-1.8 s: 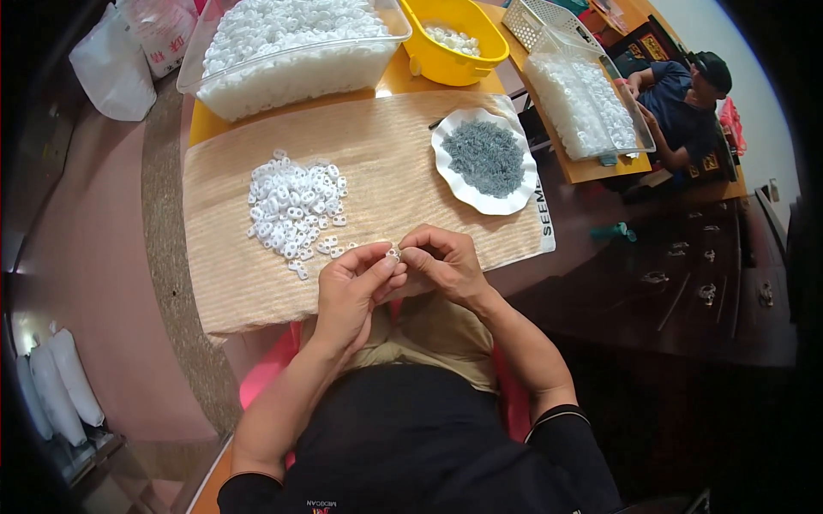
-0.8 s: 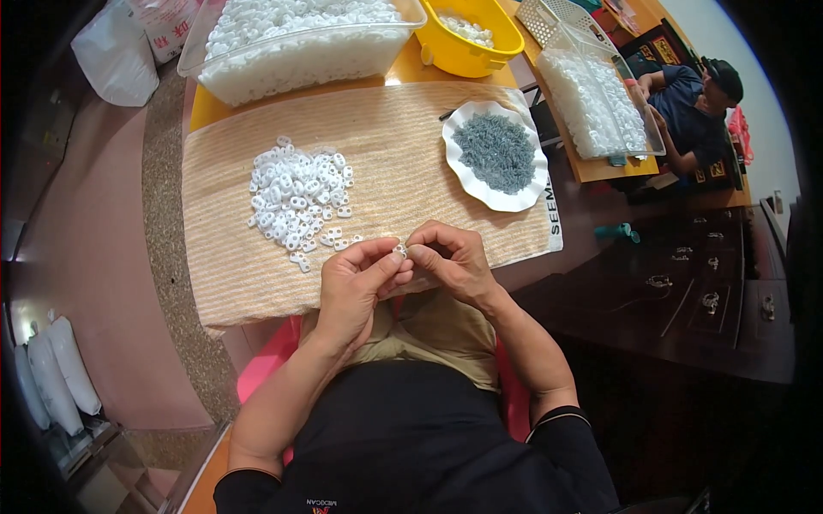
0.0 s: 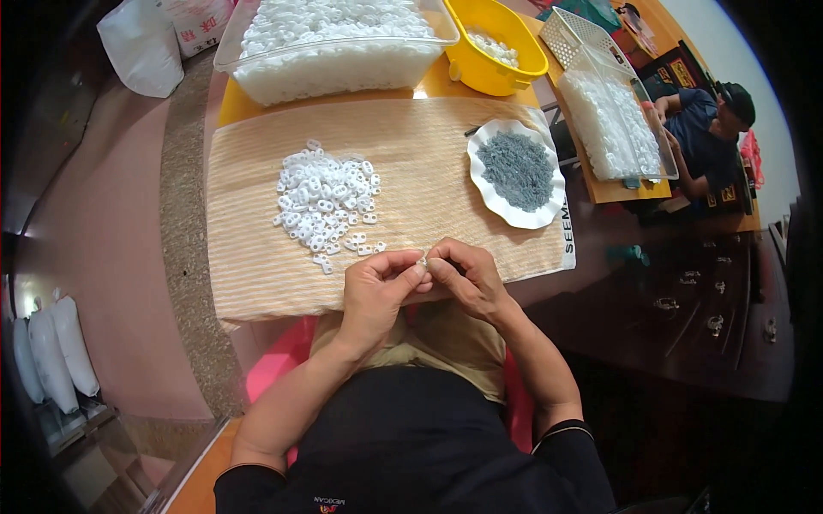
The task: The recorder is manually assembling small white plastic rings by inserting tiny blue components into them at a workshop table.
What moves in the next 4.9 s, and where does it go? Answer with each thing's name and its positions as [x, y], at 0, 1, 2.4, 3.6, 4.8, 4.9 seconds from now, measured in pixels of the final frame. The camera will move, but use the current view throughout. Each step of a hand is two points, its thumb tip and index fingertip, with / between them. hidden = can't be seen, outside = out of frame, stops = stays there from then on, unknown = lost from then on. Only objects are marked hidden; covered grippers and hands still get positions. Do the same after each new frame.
small white plastic ring base: [422, 261] [425, 259] hidden [393, 236] [407, 246] [407, 247]
right hand: [433, 263]/[431, 267] [440, 260]/[430, 253] [376, 175]/[380, 169] [432, 225]/[425, 208] [426, 250]/[415, 227] [427, 251]/[417, 228]

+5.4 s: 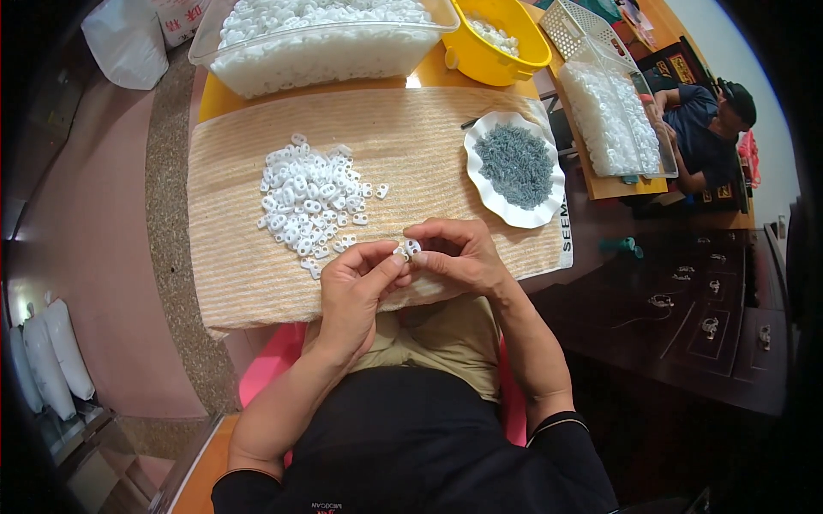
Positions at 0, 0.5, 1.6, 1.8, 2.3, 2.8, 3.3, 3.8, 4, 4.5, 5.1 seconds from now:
small white plastic ring base: [401, 253] [404, 253] [414, 261] [414, 265] [418, 265] hidden hidden hidden hidden hidden hidden
white plastic two-hole cover: [413, 247] [412, 249] [419, 259] [418, 264] [419, 263] hidden hidden hidden hidden hidden hidden
small white plastic ring base: [382, 190] [382, 190] [382, 190] [382, 190] [382, 190] [382, 190] [382, 190] [392, 218] [396, 230] [408, 260] [409, 258]
left hand: [396, 258]/[398, 245] [400, 259]/[402, 247] [409, 264]/[406, 255] [409, 267]/[404, 257] [411, 266]/[408, 260] [411, 262]/[411, 261] [410, 261]/[412, 256] [396, 246]/[397, 240] [386, 239]/[390, 236] [393, 247]/[398, 246] [416, 260]/[431, 258]
right hand: [419, 259]/[406, 234] [419, 264]/[405, 241] [425, 272]/[411, 249] [422, 278]/[409, 253] [424, 278]/[415, 258] [513, 115]/[507, 110] [406, 174]/[405, 159] [395, 208]/[399, 196] [396, 229]/[395, 224] [415, 259]/[411, 248] [432, 254]/[431, 247]

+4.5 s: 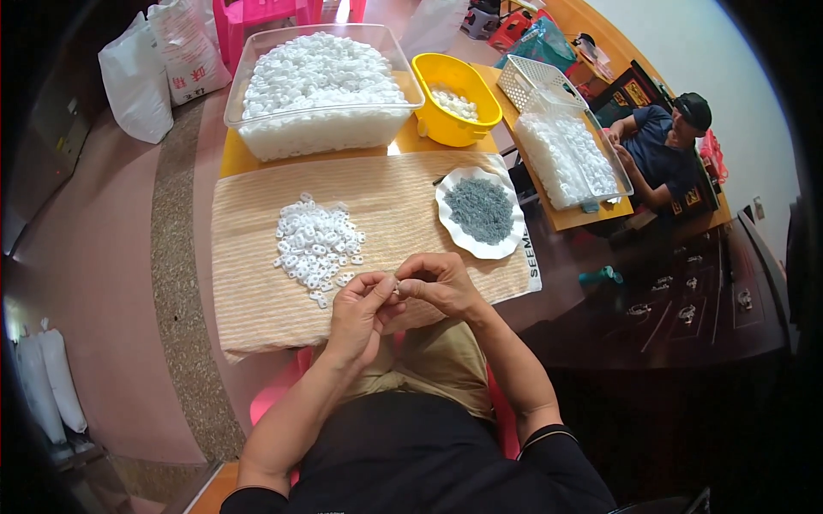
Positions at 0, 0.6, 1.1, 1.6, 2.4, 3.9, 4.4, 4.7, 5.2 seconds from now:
left hand: [384, 279]/[388, 279] [402, 285]/[414, 285] [392, 281]/[398, 283] [393, 283]/[399, 288] [390, 284]/[395, 283] stops
right hand: [402, 287]/[398, 279] [415, 280]/[413, 277] [457, 251]/[457, 245] [472, 222]/[474, 217] [461, 231]/[461, 228] [406, 282]/[401, 282] stops

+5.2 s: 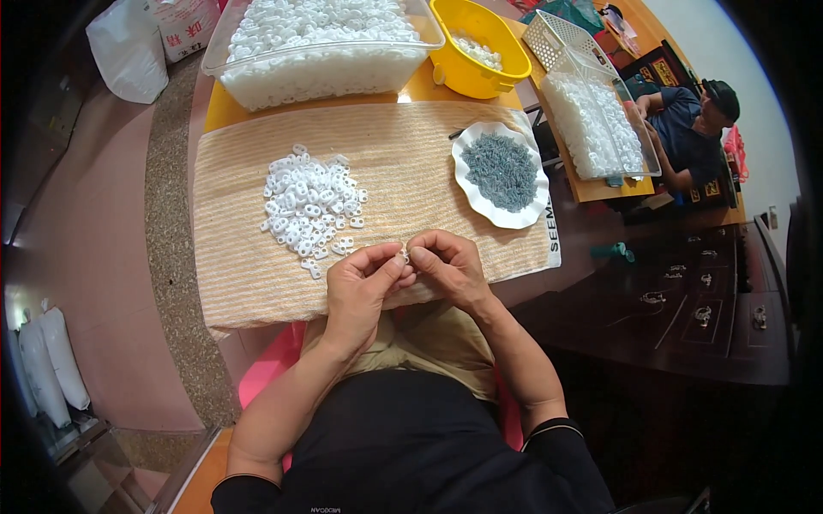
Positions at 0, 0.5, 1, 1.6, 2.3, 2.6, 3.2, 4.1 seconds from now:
small white plastic ring base: [405, 254] [404, 256] [404, 258] [406, 258] [405, 254] [389, 244] [380, 241] hidden
left hand: [397, 259]/[401, 247] [399, 259]/[400, 248] [402, 265]/[402, 252] [403, 264]/[404, 253] [403, 259]/[405, 248] [383, 247]/[385, 237] [374, 245]/[375, 234] unknown
right hand: [415, 253]/[408, 252] [413, 255]/[407, 258] [410, 258]/[405, 262] [413, 256]/[409, 262] [414, 252]/[413, 257] [412, 212]/[409, 223] [360, 164]/[345, 151] [372, 188]/[367, 178]

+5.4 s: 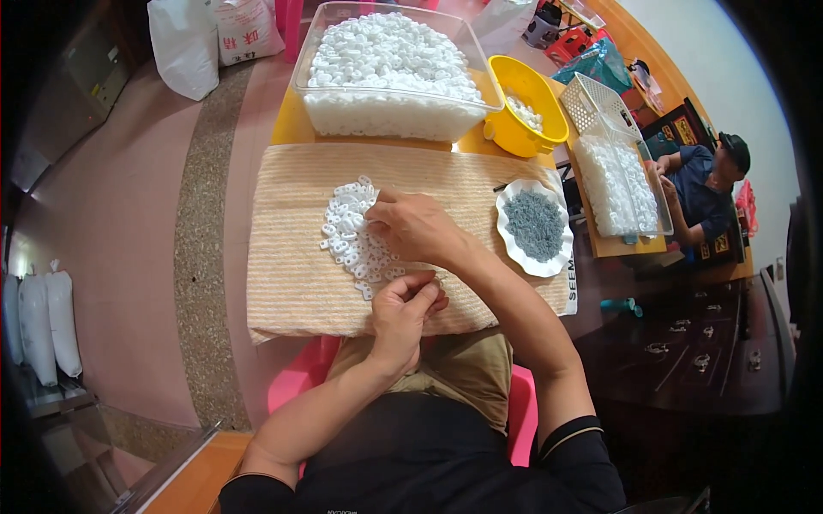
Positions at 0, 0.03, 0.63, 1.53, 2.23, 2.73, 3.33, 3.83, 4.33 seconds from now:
right hand: [378, 228]/[377, 219] [380, 227]/[377, 218] [456, 251]/[451, 240] [455, 273]/[457, 264] [461, 276]/[459, 266] [469, 273]/[463, 262] [452, 286]/[445, 269] [450, 286]/[444, 276] [450, 287]/[447, 284]

